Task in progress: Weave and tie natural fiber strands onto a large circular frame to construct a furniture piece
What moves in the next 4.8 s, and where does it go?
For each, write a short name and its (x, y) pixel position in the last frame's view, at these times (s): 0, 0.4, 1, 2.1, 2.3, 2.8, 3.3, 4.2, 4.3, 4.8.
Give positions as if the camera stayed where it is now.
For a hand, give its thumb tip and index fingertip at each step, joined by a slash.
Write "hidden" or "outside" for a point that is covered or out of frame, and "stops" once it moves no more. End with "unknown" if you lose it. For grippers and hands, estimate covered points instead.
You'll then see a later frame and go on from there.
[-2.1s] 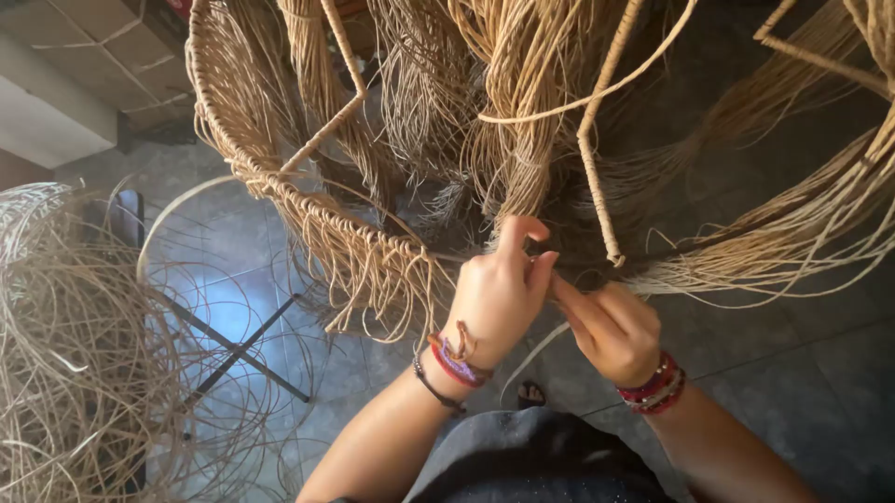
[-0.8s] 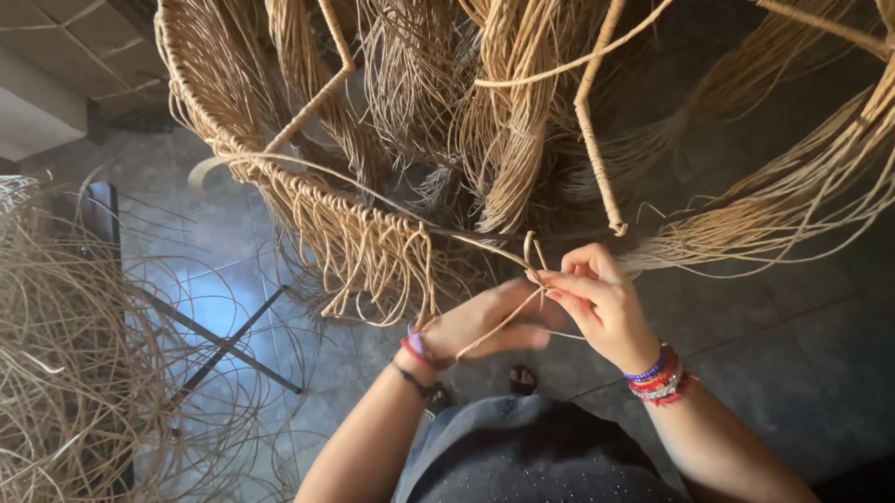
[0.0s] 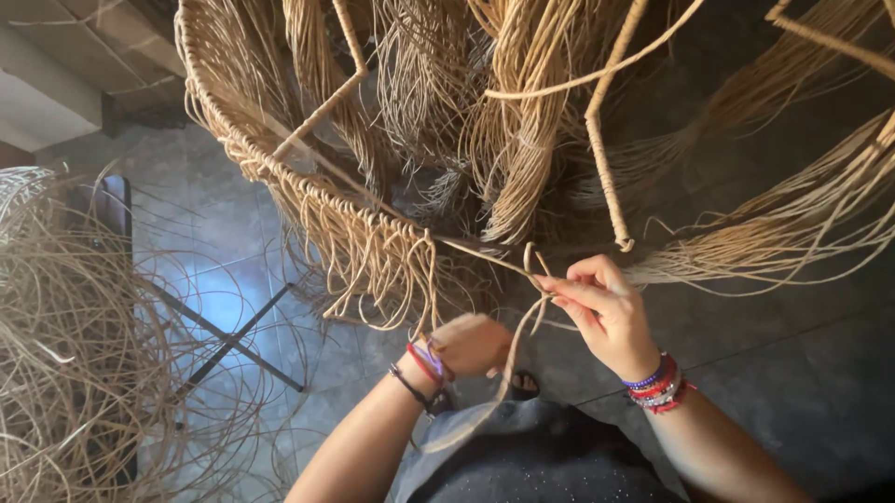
tan fiber strand: (540, 289) (536, 284) (527, 285) (507, 280) (494, 273) (445, 189) (478, 224) (495, 285) (493, 288) (424, 306)
left hand: (552, 334)/(558, 336) (557, 323)/(555, 321) (548, 321)/(551, 309) (480, 292)/(499, 274) (456, 265)/(482, 299) (442, 180)/(468, 220) (429, 155)/(447, 200) (450, 288)/(458, 332) (448, 294)/(454, 337) (411, 296)/(436, 297)
right hand: (558, 295)/(544, 280) (549, 294)/(541, 284) (537, 299)/(528, 283) (511, 302)/(505, 297) (507, 314)/(509, 292) (525, 301)/(509, 283) (531, 315)/(515, 297) (518, 267)/(520, 249) (513, 268)/(518, 255) (512, 261)/(518, 248)

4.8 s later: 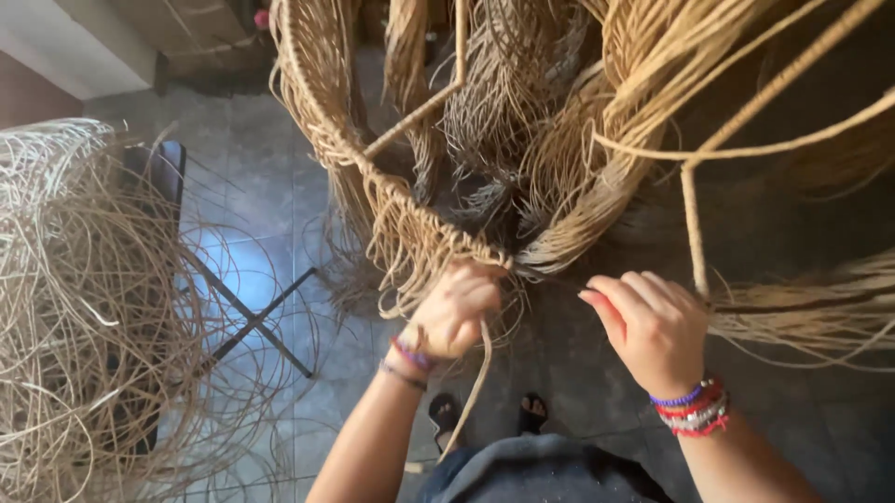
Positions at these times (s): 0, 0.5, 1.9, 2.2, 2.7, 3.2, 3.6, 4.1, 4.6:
tan fiber strand: (484, 324) (474, 258) hidden hidden hidden hidden hidden hidden hidden
large circular frame with fiber fringe: (615, 133) (577, 111) (499, 58) (361, 90) (361, 90) hidden hidden hidden hidden
left hand: (474, 313)/(495, 316) (474, 237)/(466, 217) (393, 245)/(409, 226) (216, 296)/(223, 283) outside (29, 335)/(31, 334) outside outside outside
right hand: (583, 293)/(590, 280) (518, 260)/(521, 265) (416, 303)/(408, 262) (280, 342)/(247, 304) outside outside outside outside outside/(0, 238)

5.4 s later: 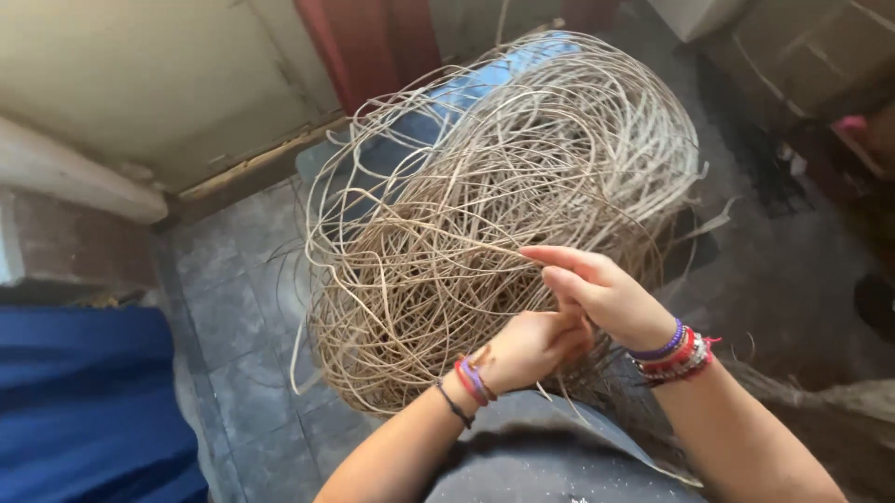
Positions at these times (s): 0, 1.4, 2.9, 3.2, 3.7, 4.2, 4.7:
tan fiber strand: (515, 251) (583, 291) (578, 282) (563, 284) (565, 271) (585, 267) (597, 296)
left hand: (585, 343)/(578, 346) (513, 282)/(509, 292) (516, 262)/(511, 269) (540, 274)/(539, 273) (512, 270)/(508, 277) (503, 278)/(505, 259) (572, 298)/(577, 254)
right hand: (549, 274)/(524, 249) (666, 328)/(668, 333) (628, 298)/(629, 308) (576, 294)/(572, 292) (615, 275)/(600, 287) (643, 275)/(625, 285) (627, 307)/(614, 304)

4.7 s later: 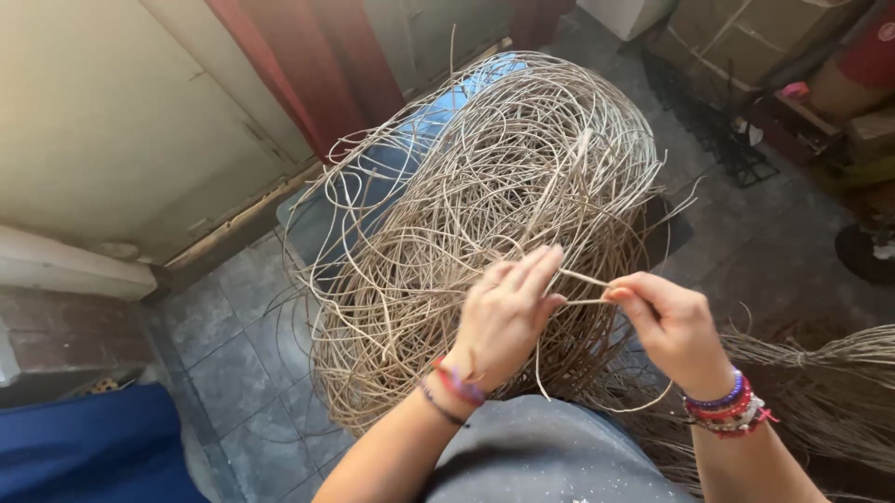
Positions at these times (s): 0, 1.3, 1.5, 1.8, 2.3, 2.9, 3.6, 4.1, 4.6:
tan fiber strand: (587, 289) (592, 277) (582, 286) (578, 287) (569, 292) (570, 292) (572, 290) (568, 281) (581, 294)
left hand: (564, 295)/(560, 252) (511, 277)/(524, 280) (574, 294)/(570, 300) (506, 284)/(520, 275) (539, 290)/(547, 290) (501, 281)/(521, 265) (546, 291)/(567, 278) (503, 273)/(519, 261) (540, 292)/(544, 274)
right hand: (617, 295)/(605, 294) (642, 289)/(639, 292) (587, 296)/(586, 294) (630, 298)/(621, 298) (590, 304)/(580, 301) (631, 314)/(619, 306) (587, 305)/(580, 303) (613, 303)/(607, 304) (621, 314)/(617, 322)

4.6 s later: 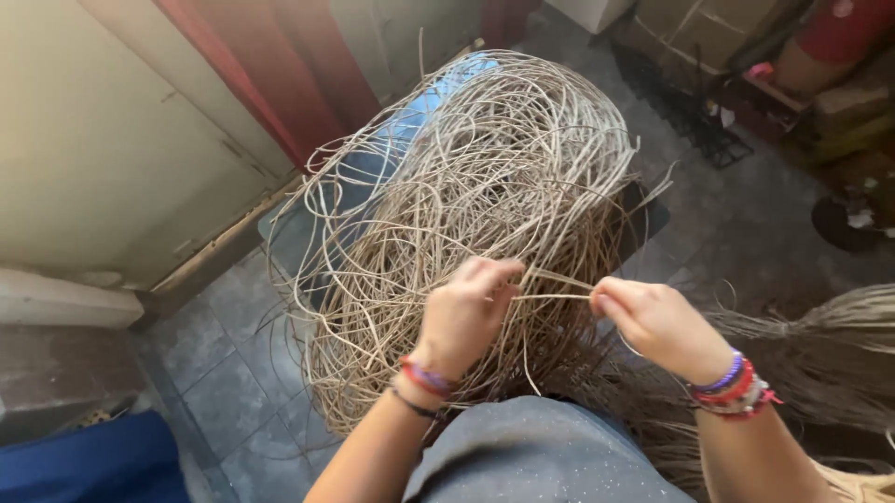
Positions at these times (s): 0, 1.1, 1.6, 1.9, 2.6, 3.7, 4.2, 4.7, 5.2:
tan fiber strand: (559, 286) outside outside outside outside outside outside outside outside
left hand: (518, 287)/(522, 269) outside outside outside outside outside outside outside outside
right hand: (600, 302)/(597, 311) outside outside outside outside outside outside outside outside

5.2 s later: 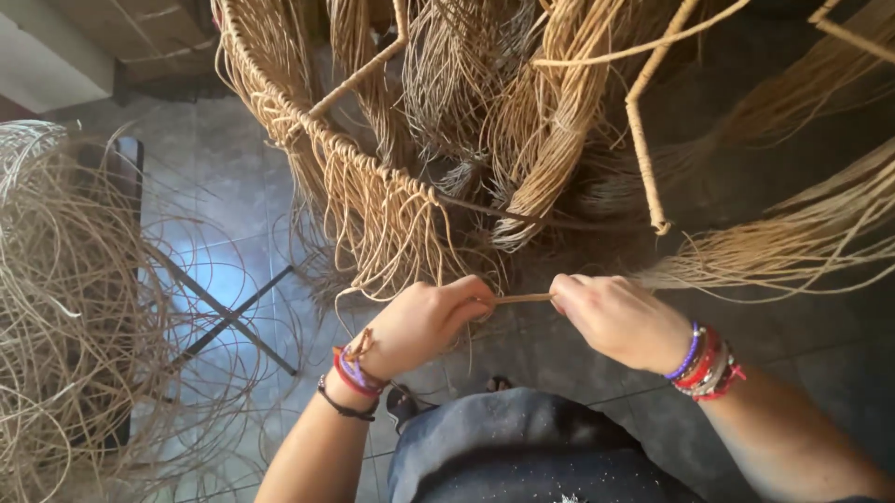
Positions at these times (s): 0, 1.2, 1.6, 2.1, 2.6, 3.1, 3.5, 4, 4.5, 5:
tan fiber strand: (523, 298) (535, 221) (530, 241) (526, 243) (545, 253) (564, 273) (554, 269) (549, 270) (533, 276) (546, 277)
left hand: (486, 307)/(489, 305) (523, 259)/(513, 276) (527, 283)/(530, 281) (512, 314)/(517, 310) (486, 297)/(498, 305) (501, 354)/(498, 354) (548, 334)/(548, 323) (534, 308)/(534, 330) (547, 315)/(546, 303) (516, 347)/(512, 345)
right hand: (566, 303)/(561, 307) (560, 269)/(581, 224) (534, 303)/(537, 292) (539, 272)/(539, 271) (561, 262)/(557, 256) (569, 271)/(565, 260) (553, 278)/(550, 273) (554, 281)/(551, 269) (541, 287)/(535, 270) (550, 277)/(539, 267)

